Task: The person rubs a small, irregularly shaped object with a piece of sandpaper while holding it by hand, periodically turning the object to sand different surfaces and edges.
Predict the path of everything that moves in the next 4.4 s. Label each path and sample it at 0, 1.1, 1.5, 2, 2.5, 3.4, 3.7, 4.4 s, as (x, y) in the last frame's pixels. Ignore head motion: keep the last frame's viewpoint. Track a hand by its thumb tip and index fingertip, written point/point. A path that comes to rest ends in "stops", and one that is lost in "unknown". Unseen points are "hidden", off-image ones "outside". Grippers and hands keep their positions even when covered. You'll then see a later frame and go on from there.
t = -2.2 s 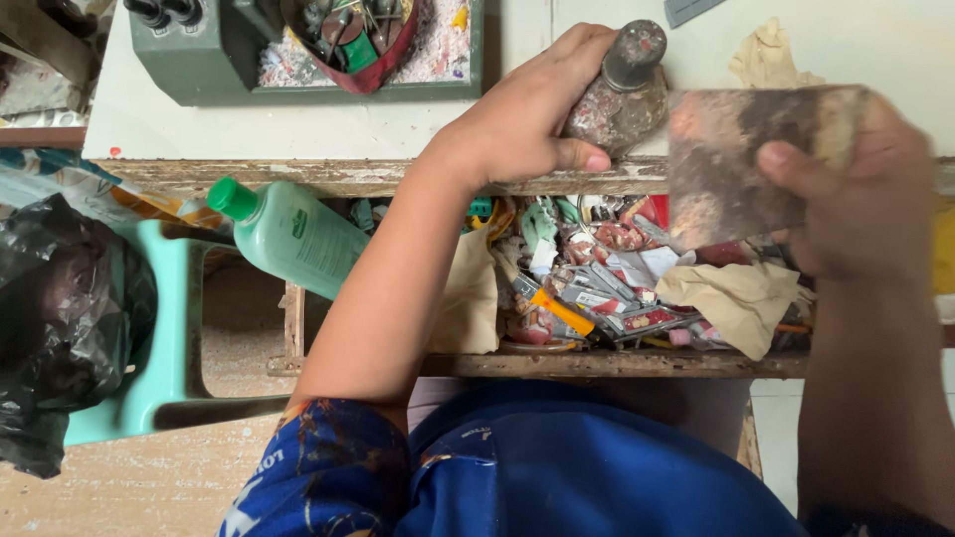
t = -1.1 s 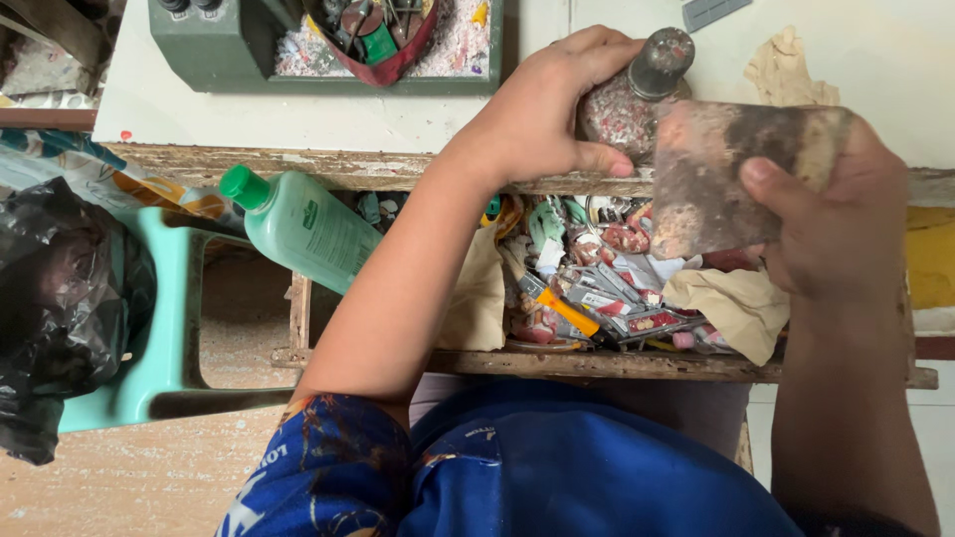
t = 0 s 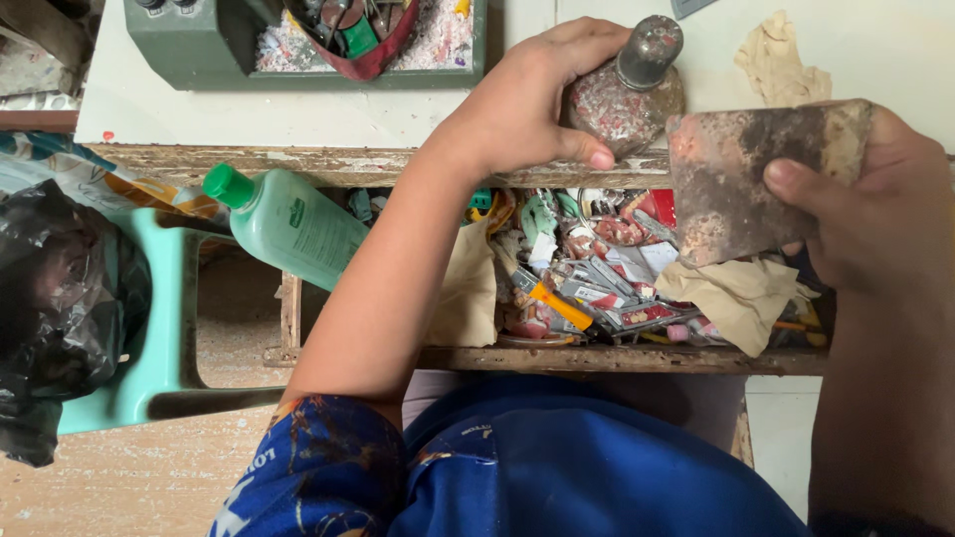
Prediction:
flat stained rectangular scraper: (761, 178) (746, 157) (726, 180) (764, 166) (799, 137) (750, 178) (740, 163) (722, 136)
left hand: (600, 169)/(637, 38) (614, 155)/(630, 35) (616, 156)/(628, 31) (618, 143)/(634, 31) (627, 147)/(625, 22) (618, 153)/(632, 28) (615, 160)/(643, 24) (611, 176)/(628, 24)
right hand: (779, 166)/(785, 116) (757, 149)/(758, 128) (737, 171)/(755, 144) (782, 160)/(827, 122) (815, 141)/(837, 126) (751, 229)/(762, 183) (775, 178)/(805, 131) (740, 145)/(768, 97)

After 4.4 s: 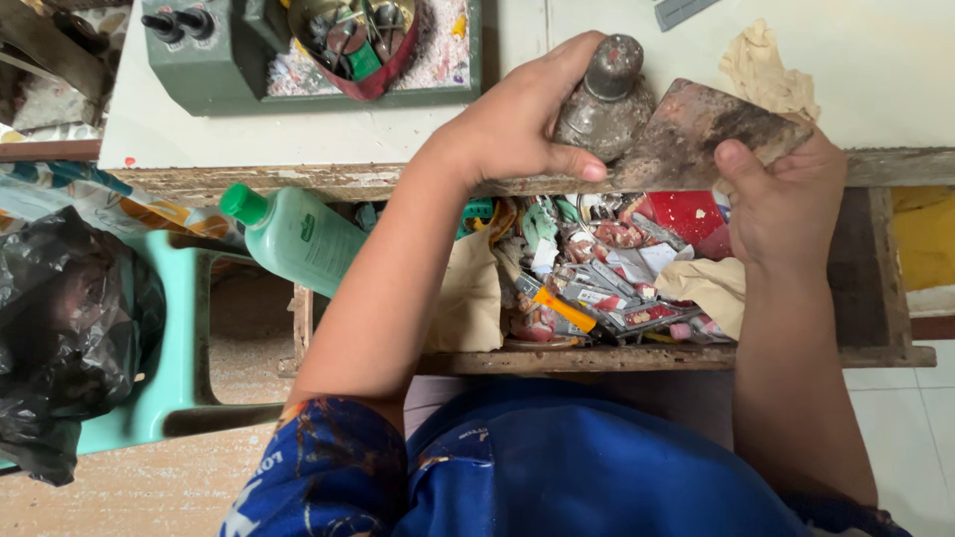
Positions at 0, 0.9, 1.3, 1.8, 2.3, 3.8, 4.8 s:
flat stained rectangular scraper: (704, 137) (697, 141) (697, 141) (696, 144) (695, 144) (631, 189) (655, 187)
left hand: (600, 180)/(608, 36) (605, 189)/(612, 42) (602, 194)/(620, 48) (600, 194)/(615, 49) (602, 195)/(619, 46) (620, 198)/(614, 55) (610, 203)/(612, 54)
right hand: (721, 145)/(745, 99) (715, 144)/(741, 116) (713, 138)/(737, 119) (715, 146)/(736, 138) (714, 144)/(731, 141) (613, 231)/(648, 178) (657, 225)/(676, 167)

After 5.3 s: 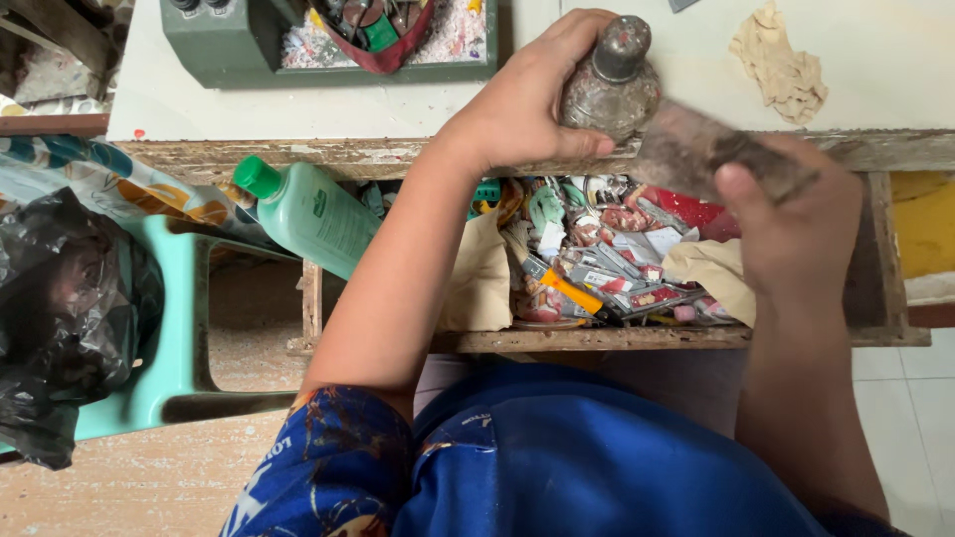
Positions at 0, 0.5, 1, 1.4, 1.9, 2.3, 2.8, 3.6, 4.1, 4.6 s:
flat stained rectangular scraper: (713, 157) (678, 139) (658, 148) (692, 150) (683, 154) (679, 148) (672, 134) (656, 118) (681, 148) (674, 136)
left hand: (603, 150)/(620, 27) (608, 146)/(616, 22) (586, 189)/(624, 28) (600, 175)/(624, 32) (613, 166)/(613, 30) stops
right hand: (727, 172)/(737, 162) (713, 169)/(692, 150) (695, 200)/(647, 159) (692, 213)/(662, 163) (672, 214)/(650, 161) (667, 213)/(646, 154) (655, 194)/(642, 145) (651, 174)/(625, 124) (665, 212)/(643, 156) (677, 190)/(643, 145)

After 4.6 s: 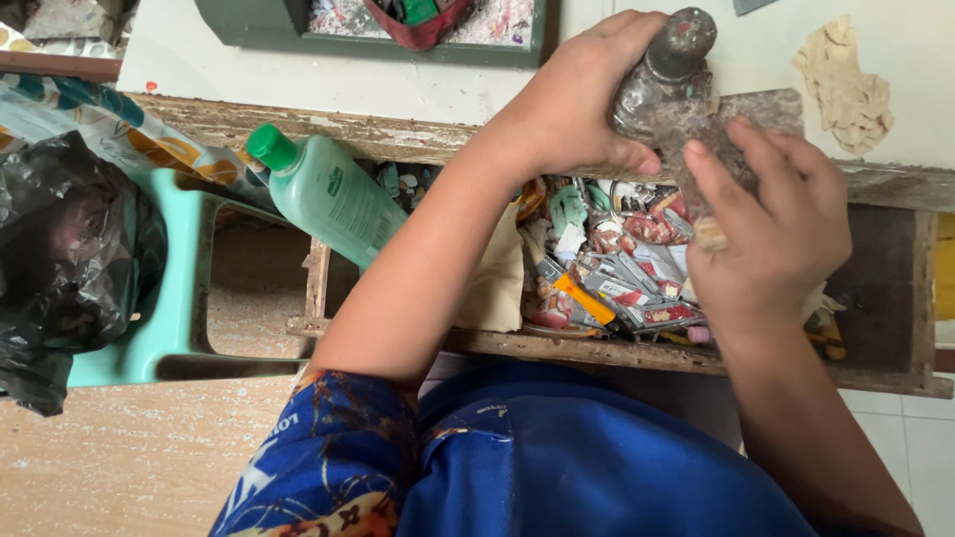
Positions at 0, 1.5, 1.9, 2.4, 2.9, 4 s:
wax-crusted glass spirit lamp: (666, 79) (652, 77) (655, 74) (655, 73) (648, 69) (650, 64)
flat stained rectangular scraper: (728, 149) (722, 157) (719, 155) (711, 147) (708, 124) (702, 132)
left hand: (647, 170)/(677, 30) (633, 152)/(642, 25) (626, 147)/(647, 19) (628, 151)/(650, 22) (632, 157)/(643, 21) (626, 144)/(641, 14)
right hand: (720, 206)/(695, 155) (717, 201)/(705, 155) (707, 208)/(696, 158) (699, 200)/(688, 150) (709, 183)/(696, 127) (696, 191)/(686, 134)

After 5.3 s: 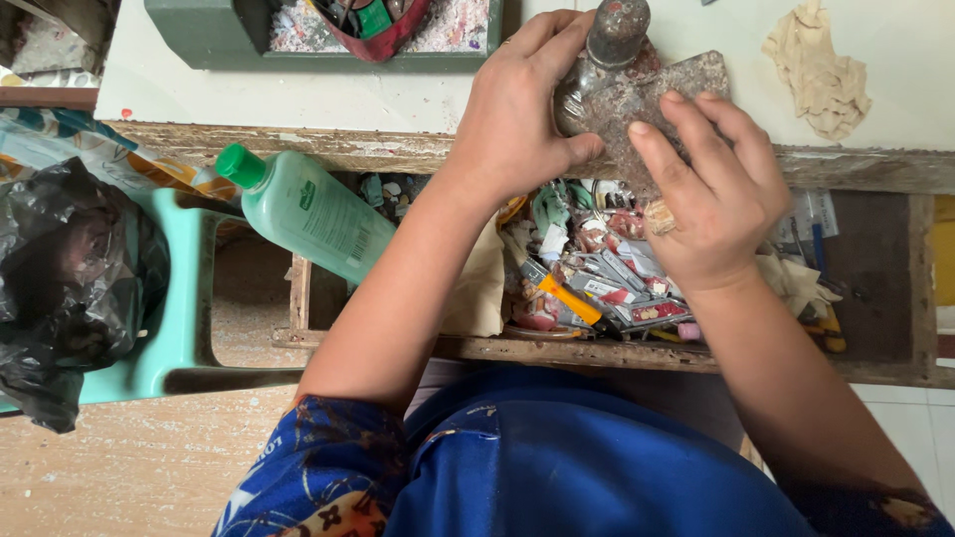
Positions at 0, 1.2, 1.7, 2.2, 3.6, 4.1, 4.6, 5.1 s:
flat stained rectangular scraper: (660, 119) (690, 161) (678, 132) (674, 126) (671, 160) (663, 147) (665, 132) (684, 117)
left hand: (596, 143)/(588, 12) (601, 144)/(605, 18) (600, 148)/(607, 17) (607, 155)/(608, 22) (588, 136)/(597, 17) (589, 130)/(599, 11) (591, 131)/(595, 12) (603, 136)/(600, 0)
right hand: (659, 169)/(642, 117) (685, 222)/(665, 164) (663, 175)/(648, 132) (670, 189)/(652, 127) (654, 218)/(642, 160) (650, 199)/(634, 146) (645, 182)/(631, 135) (644, 166)/(642, 125)

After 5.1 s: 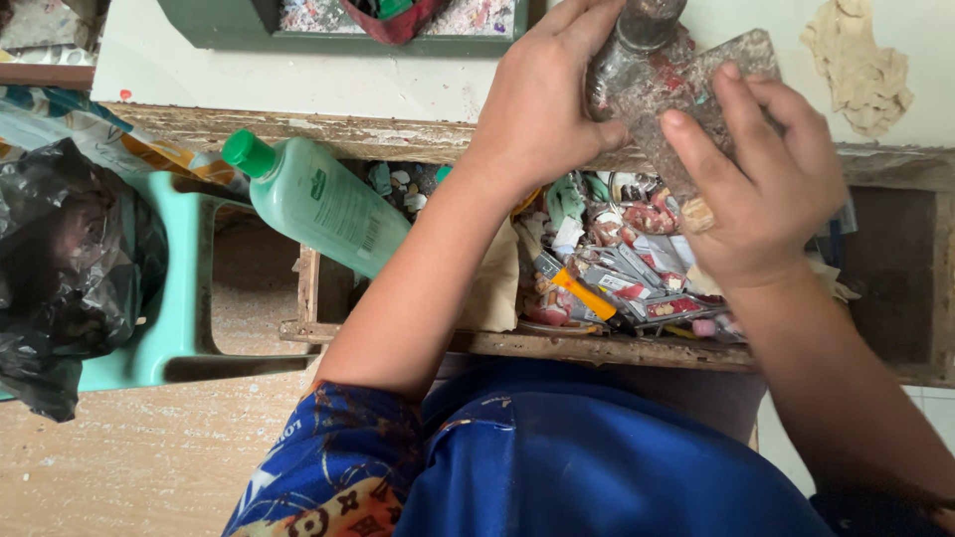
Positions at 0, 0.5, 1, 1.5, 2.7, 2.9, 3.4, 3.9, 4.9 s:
flat stained rectangular scraper: (704, 107) (690, 110) (684, 106) (620, 252) (697, 146) (695, 141) (695, 137) (727, 159) (689, 123)
left hand: (617, 128)/outside (616, 131)/outside (612, 129)/outside (636, 147)/outside (612, 138)/(630, 10) (612, 133)/(628, 7) (633, 146)/(627, 7) (646, 161)/(629, 6) (676, 167)/outside
right hand: (661, 158)/(661, 115) (664, 148)/(658, 102) (653, 157)/(654, 111) (663, 270)/(623, 230) (681, 190)/(664, 139) (673, 191)/(661, 139) (725, 173)/(701, 114) (763, 223)/(741, 159) (668, 152)/(664, 109)

